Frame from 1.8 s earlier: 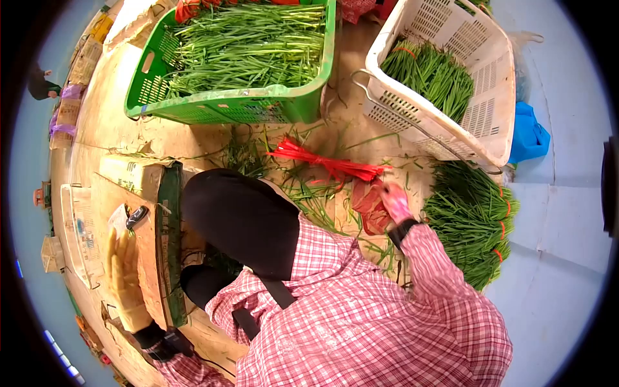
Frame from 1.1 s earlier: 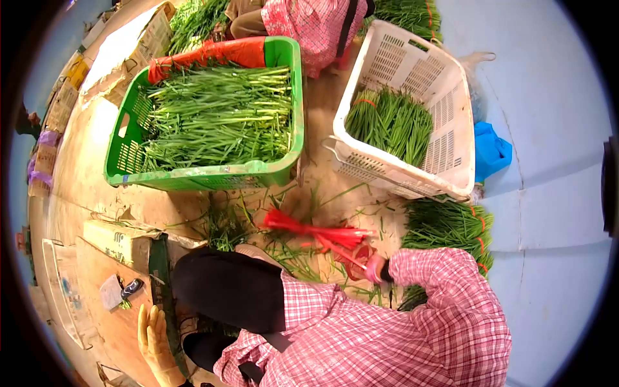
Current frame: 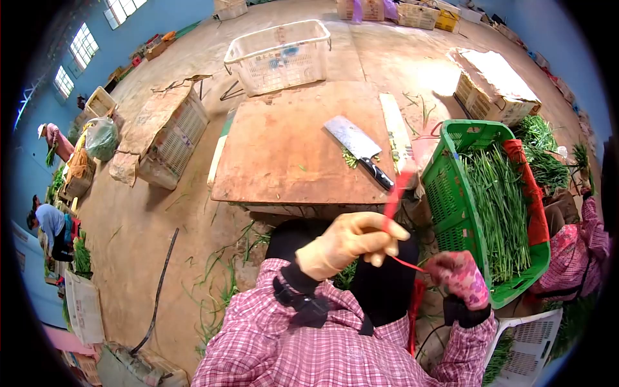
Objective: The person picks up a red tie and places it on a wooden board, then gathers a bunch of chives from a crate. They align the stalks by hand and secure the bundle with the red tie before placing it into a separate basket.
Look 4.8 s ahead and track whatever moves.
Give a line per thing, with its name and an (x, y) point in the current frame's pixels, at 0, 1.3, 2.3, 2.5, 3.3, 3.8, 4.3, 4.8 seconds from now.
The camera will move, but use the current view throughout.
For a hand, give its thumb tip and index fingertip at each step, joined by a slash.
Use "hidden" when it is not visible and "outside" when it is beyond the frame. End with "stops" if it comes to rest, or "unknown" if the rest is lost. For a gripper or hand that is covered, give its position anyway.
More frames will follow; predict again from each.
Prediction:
red plastic tie: (389, 232) (303, 218) (343, 169) (344, 181) (357, 196) (351, 196) (352, 199) (341, 228)
black-handled cleaver: (359, 148) (355, 180) (361, 137) stops
left hand: (389, 238)/(401, 229) (255, 205)/(266, 202) (291, 159)/(305, 151) (303, 169)/(312, 158) (300, 176)/(308, 163) (280, 176)/(284, 162) (269, 185)/(278, 172) (288, 209)/(298, 197)
right hand: (432, 268)/(426, 264) (390, 183)/(386, 172) (397, 143)/(377, 137) (420, 152)/(409, 152) (459, 196)/(452, 180) (451, 191)/(446, 187) (439, 181)/(436, 171) (413, 215)/(402, 204)

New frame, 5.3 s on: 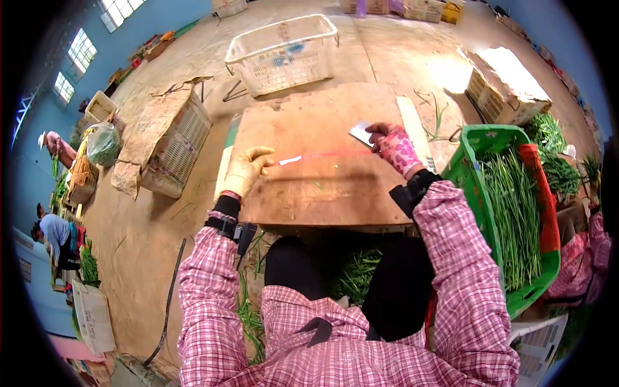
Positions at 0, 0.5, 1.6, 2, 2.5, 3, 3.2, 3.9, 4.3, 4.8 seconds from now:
red plastic tie: (317, 157) (312, 162) (329, 166) stops
black-handled cleaver: (364, 134) (387, 145) (399, 152) stops
bunch of green chives: hidden hidden hidden hidden (522, 215) (519, 218) (524, 218) (512, 224) (518, 232) (504, 236)
left hand: (265, 159)/(273, 152) (269, 163)/(273, 145) (489, 241)/(504, 231) stops
right hand: (372, 136)/(366, 130) (407, 152)/(401, 150) (507, 285)/(510, 284) (529, 253)/(545, 242) (526, 255)/(533, 253) (523, 260)/(532, 255) (523, 263)/(531, 253) (514, 260)/(523, 248) (525, 260)/(529, 261) (491, 278)/(510, 261)

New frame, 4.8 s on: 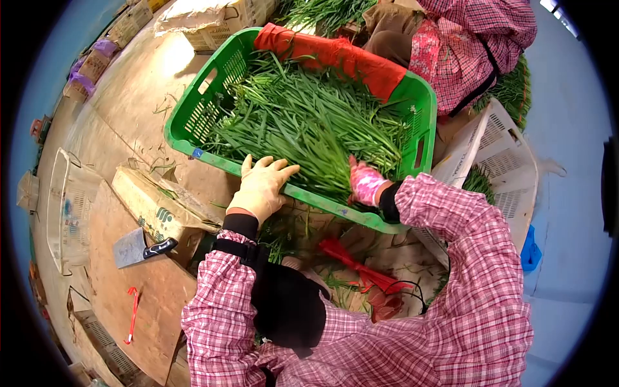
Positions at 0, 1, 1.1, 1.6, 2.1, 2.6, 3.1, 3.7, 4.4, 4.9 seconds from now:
bunch of green chives: (317, 150) (339, 123) (337, 120) (336, 125) (328, 124) (316, 111) (317, 116) (315, 109) (317, 114) (345, 70)
left hand: (282, 200)/(297, 167) (283, 199)/(296, 166) (283, 200)/(296, 166) (283, 199)/(296, 167) (282, 201)/(295, 166) (357, 165)/(374, 102) (367, 153)/(367, 137) (357, 141)/(362, 125) (353, 147)/(359, 134) (343, 38)/(345, 26)
right hand: (350, 200)/(354, 159) (381, 163)/(382, 150) (380, 145)/(375, 133) (371, 161)/(385, 145) (374, 168)/(384, 156) (370, 161)/(373, 144) (372, 154)/(374, 151) (351, 156)/(356, 157) (371, 146)/(370, 143) (352, 185)/(361, 157)

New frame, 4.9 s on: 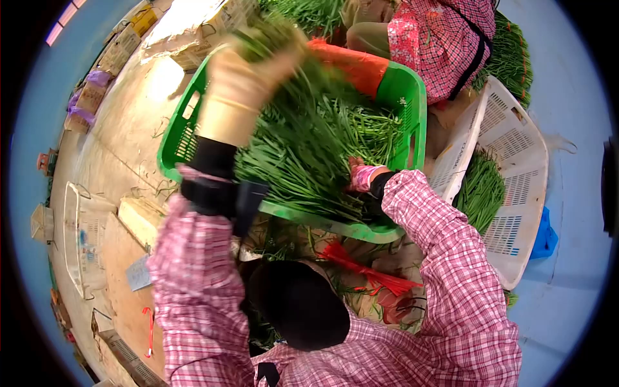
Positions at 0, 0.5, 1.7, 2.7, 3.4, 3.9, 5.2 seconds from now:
bunch of green chives: (290, 87) (65, 132) (155, 299) (134, 284) (213, 188) (207, 159) (239, 130)
right hand: (345, 191)/(353, 160) (335, 191)/(325, 155) (170, 306)/(137, 265) unknown

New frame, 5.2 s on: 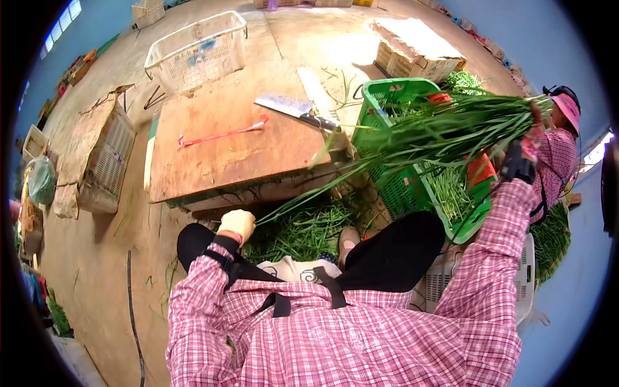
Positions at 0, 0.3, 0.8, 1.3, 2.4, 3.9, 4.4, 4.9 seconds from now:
bunch of green chives: (455, 129) (483, 118) (409, 122) (382, 106) (222, 217) (228, 221) (233, 214) (240, 218)
left hand: (252, 225)/(249, 224) (244, 230)/(241, 227) (423, 109)/(386, 20) (366, 156)/(364, 93) (212, 218)/(250, 198) (223, 220)/(261, 203) (223, 216)/(259, 198) (232, 220)/(268, 205)
right hand: (534, 107)/(525, 100) (563, 101)/(565, 89) (440, 51)/(429, 45) (432, 66)/(405, 62) (303, 203)/(309, 200) (312, 209)/(321, 204) (322, 192)/(327, 192) (301, 201)/(304, 198)

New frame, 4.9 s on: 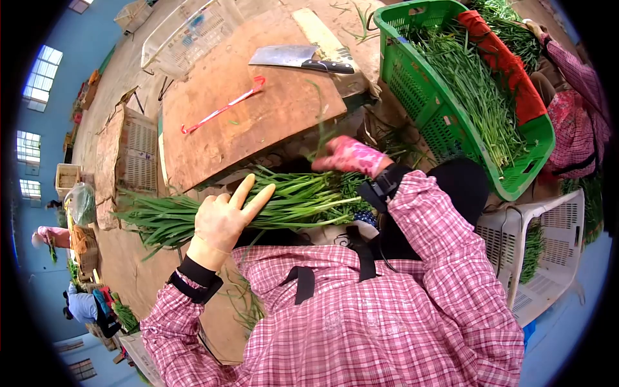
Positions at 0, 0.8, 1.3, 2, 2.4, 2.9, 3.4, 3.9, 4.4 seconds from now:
bunch of green chives: (242, 206) (257, 197) (267, 195) (272, 209) (269, 217) (264, 215) (261, 216) (264, 218) (268, 215)
left hand: (236, 209)/(269, 186) (245, 216)/(251, 177) (259, 220)/(257, 187) (262, 238)/(261, 206) (263, 247)/(267, 226) (266, 244)/(275, 220) (263, 242)/(271, 215) (265, 244)/(274, 217) (272, 243)/(279, 220)
right hand: (320, 165)/(324, 159) (345, 151)/(347, 146) (330, 158)/(336, 156) (339, 153)/(341, 141) (331, 168)/(324, 160) (348, 141)/(352, 144) (368, 135)/(373, 131) (355, 141)/(354, 134) (327, 164)/(335, 161)

